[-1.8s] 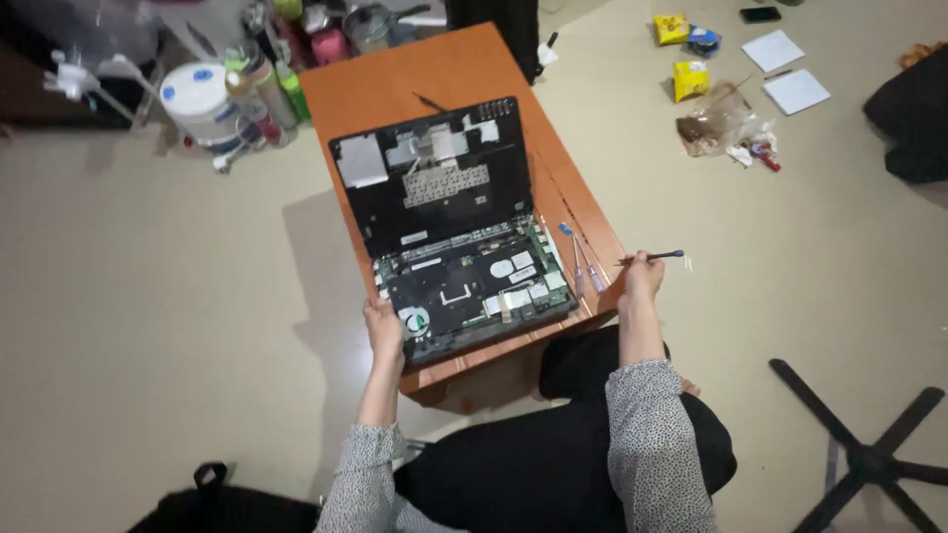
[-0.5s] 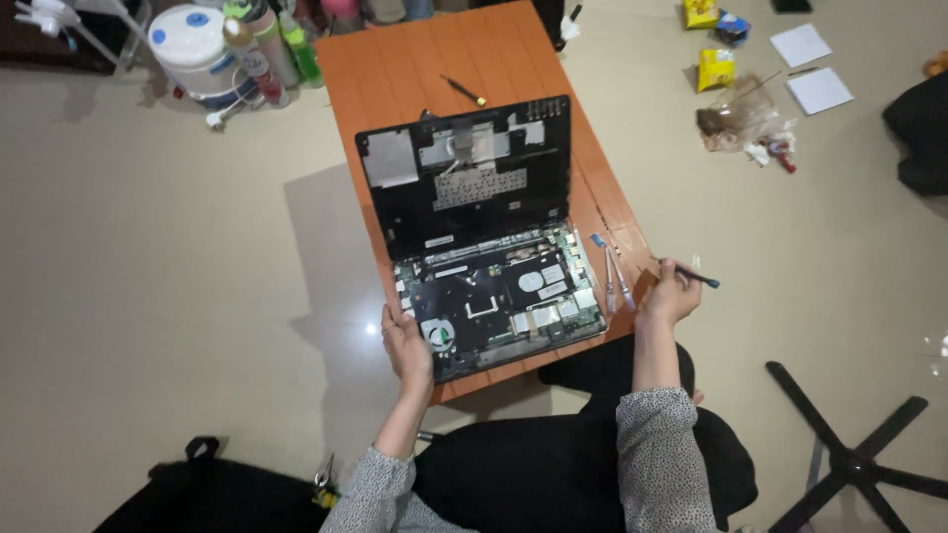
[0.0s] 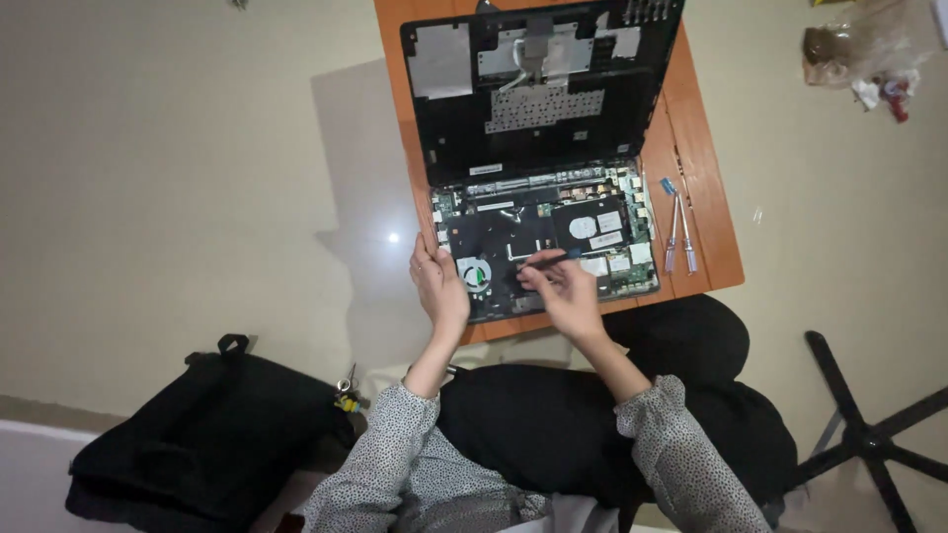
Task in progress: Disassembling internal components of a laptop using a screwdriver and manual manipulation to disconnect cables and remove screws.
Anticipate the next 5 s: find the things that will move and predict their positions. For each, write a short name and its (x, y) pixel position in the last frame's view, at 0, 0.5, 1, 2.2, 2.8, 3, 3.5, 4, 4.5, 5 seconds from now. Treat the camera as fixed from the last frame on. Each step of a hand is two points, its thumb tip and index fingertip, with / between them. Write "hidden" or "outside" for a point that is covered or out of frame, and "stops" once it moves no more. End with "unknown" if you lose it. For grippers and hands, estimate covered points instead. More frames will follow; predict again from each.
black precision screwdriver: (551, 259) (532, 273) (526, 284) (529, 285) (520, 291) (516, 296) (521, 286) hidden hidden hidden
left hand: (441, 249)/(422, 234) (440, 252)/(420, 236) (447, 251)/(419, 229) (512, 298)/(505, 297) (507, 304)/(504, 299) (526, 298)/(520, 290) (522, 302)/(516, 297) (523, 300)/(509, 298) stops
right hand: (526, 272)/(528, 259) (521, 287)/(516, 280) (515, 293)/(515, 285) (519, 289)/(526, 284) (531, 304)/(523, 283) (539, 303)/(528, 273) (534, 292)/(530, 267) (539, 303)/(533, 265) (526, 310)/(523, 264) (529, 292)/(534, 256)

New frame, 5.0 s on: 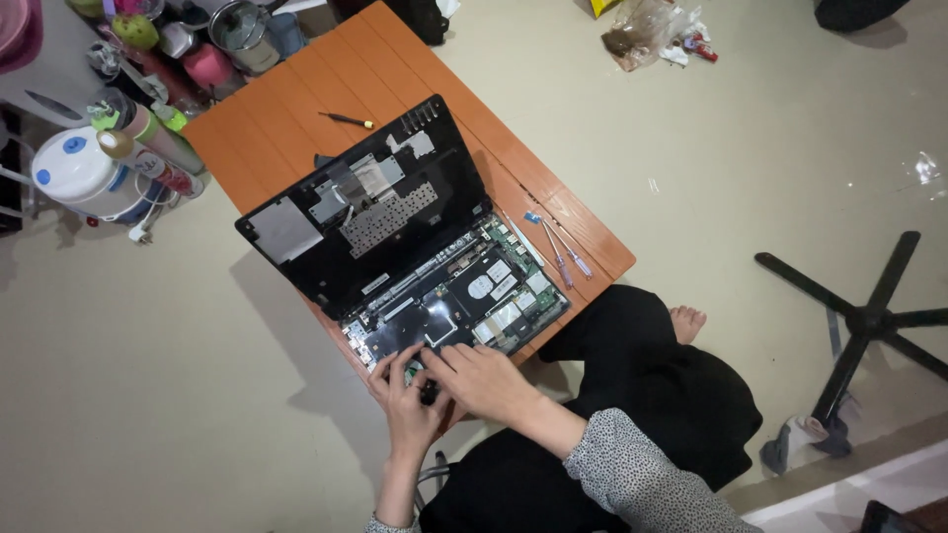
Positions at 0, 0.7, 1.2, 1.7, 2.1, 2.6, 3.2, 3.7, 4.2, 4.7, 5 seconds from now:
right hand: (440, 379)/(427, 347) (451, 383)/(425, 359) (457, 391)/(427, 376) (432, 383)/(428, 347) (444, 385)/(441, 369) (444, 380)/(438, 363) (450, 381)/(441, 370) (452, 383)/(430, 365) (457, 380)/(440, 360) (457, 384)/(423, 367) (444, 388)/(426, 365)

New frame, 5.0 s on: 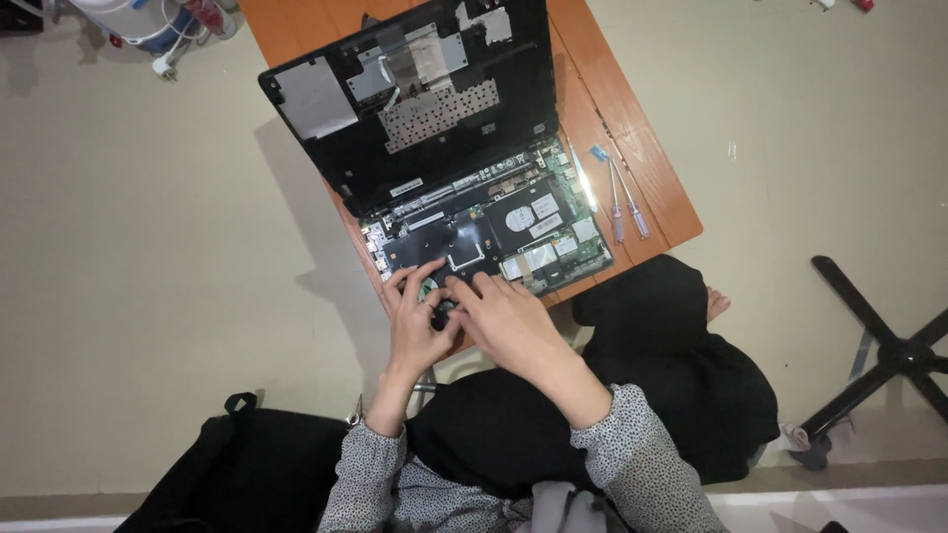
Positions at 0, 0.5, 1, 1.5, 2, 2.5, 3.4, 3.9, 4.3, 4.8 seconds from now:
left hand: (458, 313)/(451, 301) (464, 306)/(454, 300) (461, 300)/(453, 301) (449, 288)/(444, 293) (450, 254)/(444, 258) (634, 156)/(621, 155) (585, 180)/(580, 174) (449, 268)/(418, 239) (460, 270)/(419, 240) (459, 273)/(411, 243)
right hand: (468, 317)/(453, 289) (479, 318)/(454, 281) (488, 297)/(471, 274) (502, 317)/(498, 270) (492, 334)/(495, 286) (502, 325)/(509, 328) (504, 330)/(506, 325) (500, 318)/(523, 309) (574, 220)/(578, 221) (574, 215)/(584, 208)

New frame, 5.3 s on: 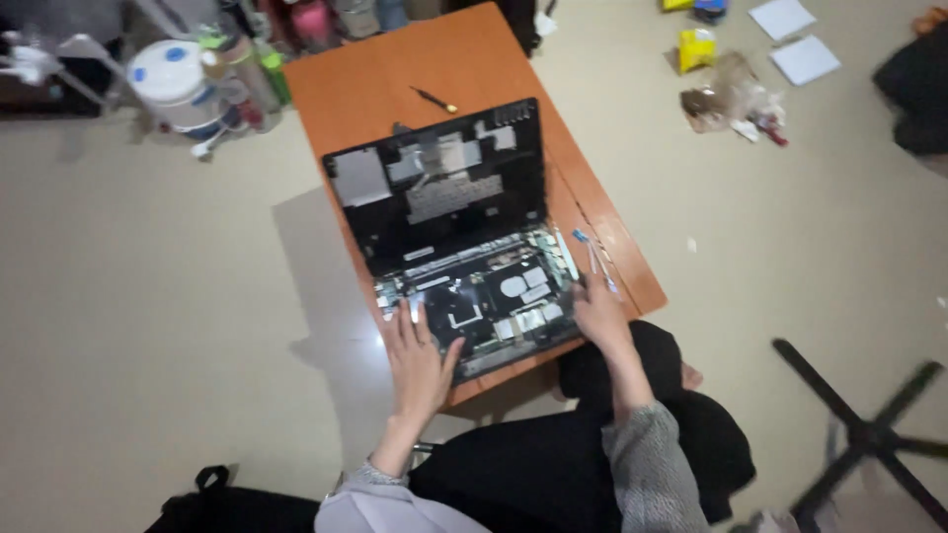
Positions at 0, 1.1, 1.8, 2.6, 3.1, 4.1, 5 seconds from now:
black precision screwdriver: hidden (636, 259) (614, 263) (603, 271) stops
screwdriver with clear purple handle: (592, 262) (592, 262) (592, 262) (590, 268) (559, 322) stops
left hand: (464, 338)/(420, 304) (449, 336)/(419, 305) (445, 337)/(412, 307) stops
right hand: (573, 291)/(578, 278) (627, 279)/(636, 270) (620, 270)/(632, 264) (596, 299)/(606, 299) (584, 340)/(583, 338) stops

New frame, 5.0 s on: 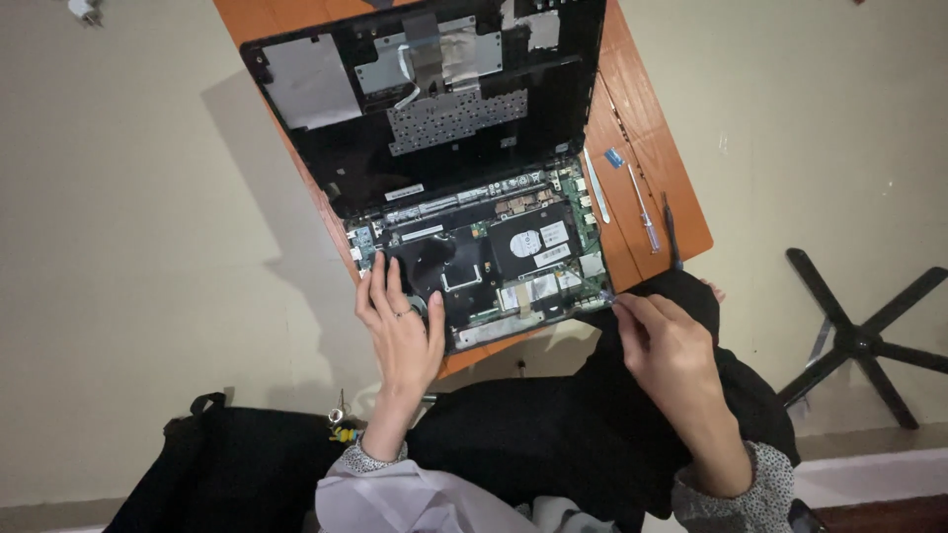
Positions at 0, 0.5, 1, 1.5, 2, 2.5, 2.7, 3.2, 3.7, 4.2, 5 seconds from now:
screwdriver with clear purple handle: (601, 298) (594, 298) (592, 291) (586, 273) (587, 271) (588, 269) (577, 261) (583, 271) (578, 264) (632, 244) (615, 217)
right hand: (621, 311)/(618, 304) (598, 304)/(608, 303) (602, 293)/(605, 292) (619, 290)/(606, 285) (614, 285)/(612, 288) (624, 281)/(611, 273) (618, 271)/(607, 268) (613, 281)/(612, 283) (614, 268)/(601, 266) (662, 256)/(643, 249) (609, 248)/(612, 235)

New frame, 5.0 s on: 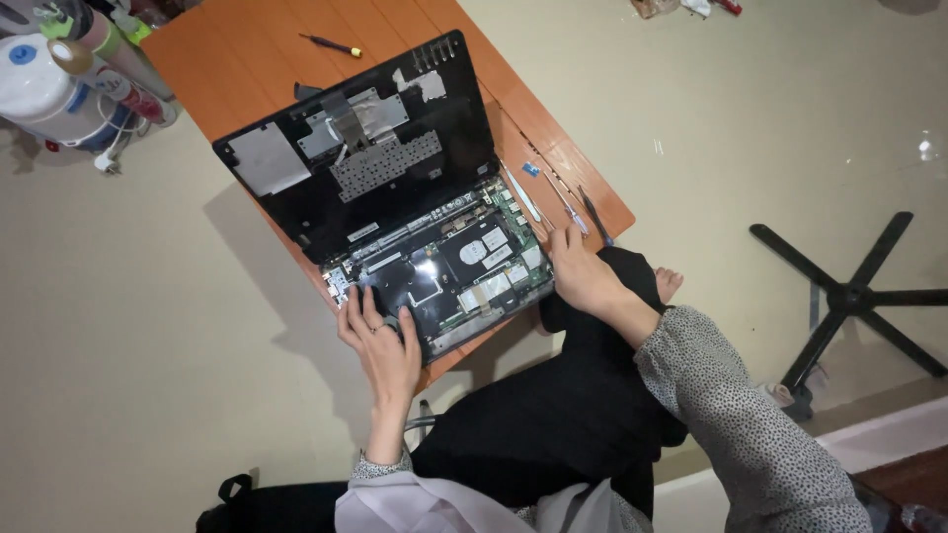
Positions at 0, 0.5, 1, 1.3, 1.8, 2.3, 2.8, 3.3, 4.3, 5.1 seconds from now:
black precision screwdriver: (594, 216) (594, 216) (594, 216) (594, 216) (596, 216) (597, 217) (529, 257) (534, 260) (524, 266) (522, 266)
screwdriver with clear purple handle: (547, 224) (546, 232) (535, 229) (528, 227) stops
right hand: (557, 253)/(558, 242) (565, 243)/(560, 228) (523, 264)/(524, 260) (481, 286)/(489, 287) (573, 216)/(580, 211) (619, 234)/(621, 231) (547, 263)/(545, 254) (551, 263)/(551, 256) (518, 269)/(515, 262) (519, 275)/(512, 266)

